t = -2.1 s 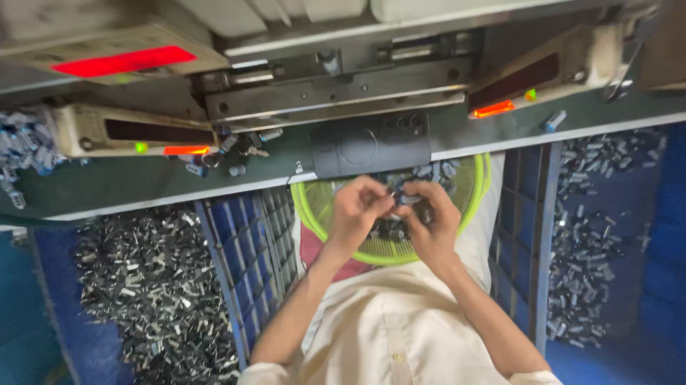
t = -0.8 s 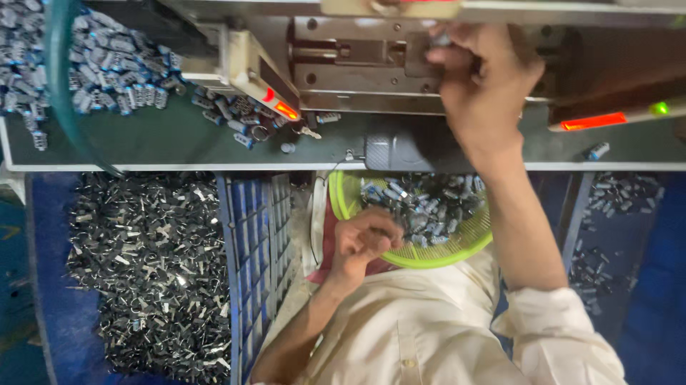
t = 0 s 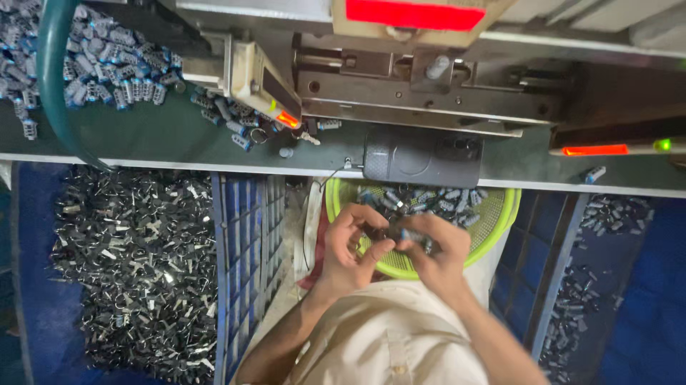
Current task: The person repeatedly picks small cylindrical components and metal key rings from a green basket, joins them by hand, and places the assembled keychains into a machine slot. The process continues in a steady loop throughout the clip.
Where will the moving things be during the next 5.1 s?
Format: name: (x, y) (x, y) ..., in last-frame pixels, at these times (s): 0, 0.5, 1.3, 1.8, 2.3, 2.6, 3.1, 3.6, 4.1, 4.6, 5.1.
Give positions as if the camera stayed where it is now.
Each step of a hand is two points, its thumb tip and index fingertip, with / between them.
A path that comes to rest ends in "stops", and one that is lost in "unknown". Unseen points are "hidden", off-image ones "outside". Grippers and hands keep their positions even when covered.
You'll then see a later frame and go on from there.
grey lock cylinder with blue cap: (413, 236) (419, 231) (443, 66) (426, 69) (426, 69) hidden hidden hidden hidden hidden hidden
grey lock cylinder with blue cap: hidden hidden hidden hidden (415, 223) (417, 224) (466, 89) (434, 71) (434, 71) (434, 71) hidden
grey lock cylinder with blue cap: hidden hidden hidden hidden hidden hidden hidden hidden (420, 222) (431, 231) (468, 159)
left hand: (389, 244)/(375, 226) (388, 237)/(401, 232) (317, 218)/(360, 224) (405, 206)/(404, 195) (399, 230)/(403, 217) (395, 237)/(411, 216) (271, 236)/(298, 201) (407, 197)/(398, 194) (405, 221)/(413, 211) (417, 237)/(410, 228) (392, 235)/(394, 229)
right hand: (397, 241)/(401, 221) (423, 237)/(438, 225) (462, 67)/(452, 61) (446, 215)/(451, 212) (408, 227)/(420, 214) (411, 226)/(429, 219) (478, 92)/(501, 89) (472, 132)/(462, 114) (422, 237)/(439, 216) (433, 233)/(448, 223) (464, 157)/(499, 154)

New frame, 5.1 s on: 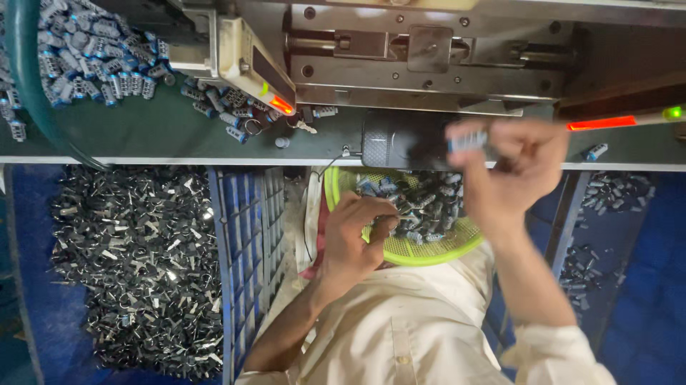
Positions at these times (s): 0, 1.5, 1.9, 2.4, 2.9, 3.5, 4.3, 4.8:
grey lock cylinder with blue cap: hidden (413, 208) (444, 34) (430, 49) (430, 49) hidden hidden hidden
grey lock cylinder with blue cap: hidden hidden hidden hidden hidden (421, 215) (441, 44) (450, 34)
left hand: (392, 223)/(393, 216) (318, 259)/(333, 251) (322, 254)/(360, 247) (377, 230)/(376, 225) (384, 227)/(380, 224) (401, 221)/(406, 216) (385, 219)/(377, 216) (385, 220)/(375, 215)
right hand: (462, 140)/(497, 134) (409, 213)/(428, 204) (466, 53)/(465, 45) (426, 214)/(424, 208) (399, 203)/(397, 186) (422, 221)/(436, 213) (452, 27)/(455, 33) (456, 35)/(461, 27)

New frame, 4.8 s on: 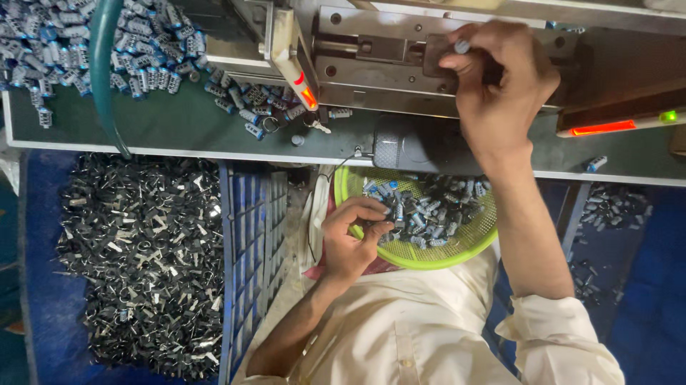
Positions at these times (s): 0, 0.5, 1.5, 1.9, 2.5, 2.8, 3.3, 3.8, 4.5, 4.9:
grey lock cylinder with blue cap: (462, 47) (412, 208) (471, 107) (449, 57) (449, 57) (449, 57) hidden hidden hidden hidden
grey lock cylinder with blue cap: hidden hidden (338, 241) (348, 243) (428, 205) (423, 222) (478, 168) (442, 57) hidden hidden
black-headed metal key: hidden hidden hidden hidden (415, 204) (401, 225) (171, 254) hidden hidden hidden
left hand: (390, 224)/(381, 219) (377, 235)/(371, 229) (310, 199)/(315, 191) (322, 210)/(323, 208) (422, 220)/(414, 198) (409, 236)/(403, 221) (240, 260)/(268, 235) (397, 238)/(393, 212) outside outside
right hand: (466, 50)/(472, 41) (427, 214)/(411, 200) (468, 103)/(490, 109) (451, 137)/(446, 123) (432, 218)/(438, 210) (419, 227)/(433, 218) (467, 162)/(502, 161) (466, 64)/(463, 63) (401, 271)/(394, 251) (403, 265)/(394, 243)

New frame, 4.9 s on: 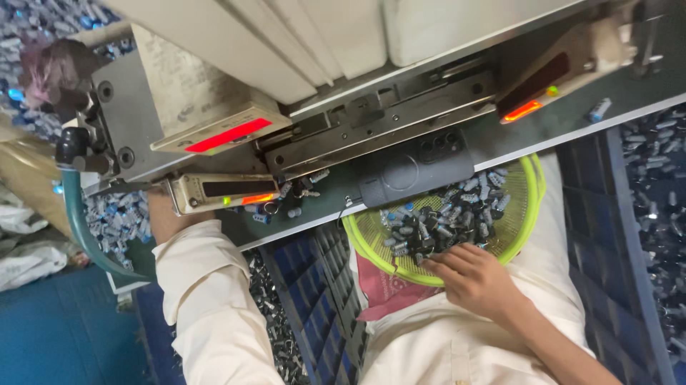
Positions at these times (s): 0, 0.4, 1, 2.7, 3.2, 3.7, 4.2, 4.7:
grey lock cylinder with blue cap: hidden hidden hidden hidden (443, 250) (447, 226) (348, 94) (350, 104)
left hand: (121, 45)/(126, 38) (128, 64)/(132, 64) (327, 249)/(334, 236) (428, 237)/(432, 217) (433, 266)/(428, 253) (412, 284)/(416, 275) (379, 265)/(393, 260) (351, 270)/(380, 255)
right hand: (449, 278)/(428, 261) (449, 278)/(427, 260) (443, 255)/(439, 242) (611, 160)/(587, 139) (456, 250)/(450, 241) (445, 226)/(455, 216) (373, 85)/(359, 78) (396, 183)/(390, 178)

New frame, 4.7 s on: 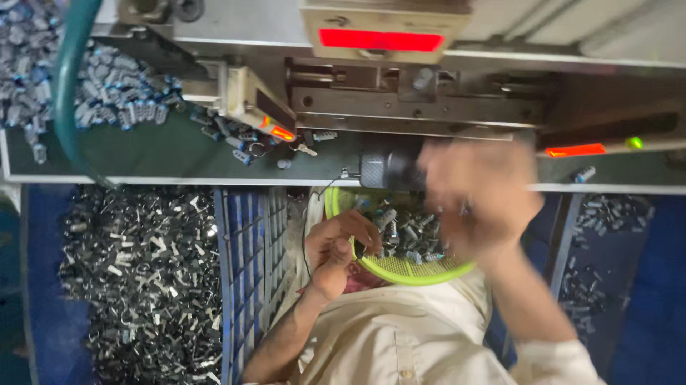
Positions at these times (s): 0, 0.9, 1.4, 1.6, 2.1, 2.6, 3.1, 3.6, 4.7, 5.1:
grey lock cylinder with blue cap: hidden (420, 225) (416, 75) (409, 77) (391, 82) (391, 82) hidden hidden hidden hidden
grey lock cylinder with blue cap: hidden hidden hidden hidden hidden hidden hidden (424, 241) (415, 254) (406, 254)
left hand: (344, 247)/(368, 240) (249, 361)/(242, 337) (409, 194)/(399, 193) (445, 183)/(441, 175) (400, 228)/(402, 218) (398, 250)/(399, 229) (414, 246)/(409, 230) (404, 250)/(416, 243) (413, 270)/(416, 239) (405, 264)/(411, 242)
right hand: (431, 178)/(432, 171) (422, 218)/(427, 210) (432, 82)/(433, 70) (428, 93)/(410, 65) (442, 247)/(446, 233) (419, 250)/(425, 226) (435, 245)/(432, 228) (422, 249)/(435, 234) (418, 255)/(412, 239) (411, 251)/(401, 246)

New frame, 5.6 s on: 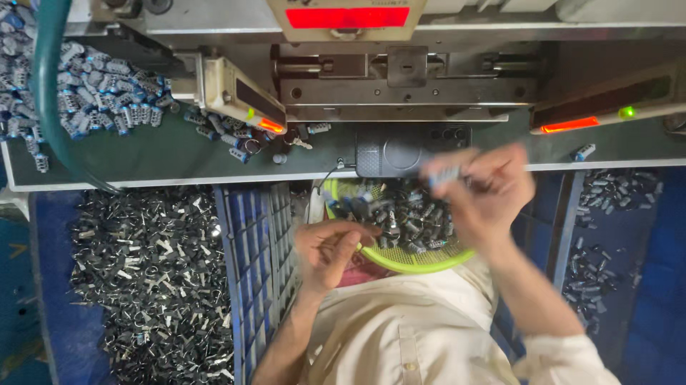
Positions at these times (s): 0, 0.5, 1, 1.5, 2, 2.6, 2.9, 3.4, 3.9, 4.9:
grey lock cylinder with blue cap: (445, 175) (419, 59) (411, 64) (411, 64) (411, 64) hidden hidden hidden hidden hidden
grey lock cylinder with blue cap: hidden hidden (385, 262) (390, 225) (451, 200) (459, 157) (416, 61) (415, 68) (415, 68) hidden
grey lock cylinder with blue cap: hidden hidden hidden hidden hidden hidden hidden (395, 223) (393, 223) (416, 65)
left hand: (358, 232)/(367, 228) (346, 231)/(360, 234) (362, 257)/(371, 257) (387, 229)/(384, 213) (386, 243)/(378, 249) (382, 244)/(376, 236) (366, 245)/(365, 237) (372, 231)/(364, 220) (369, 233)/(380, 220) (338, 246)/(338, 255)
right hand: (446, 171)/(474, 163) (441, 52)/(441, 57) (443, 109)/(425, 92) (407, 229)/(404, 223) (460, 199)/(460, 193) (453, 152)/(490, 148) (430, 46)/(420, 49) (380, 225)/(384, 206) (400, 231)/(412, 218) (411, 158)/(410, 151)

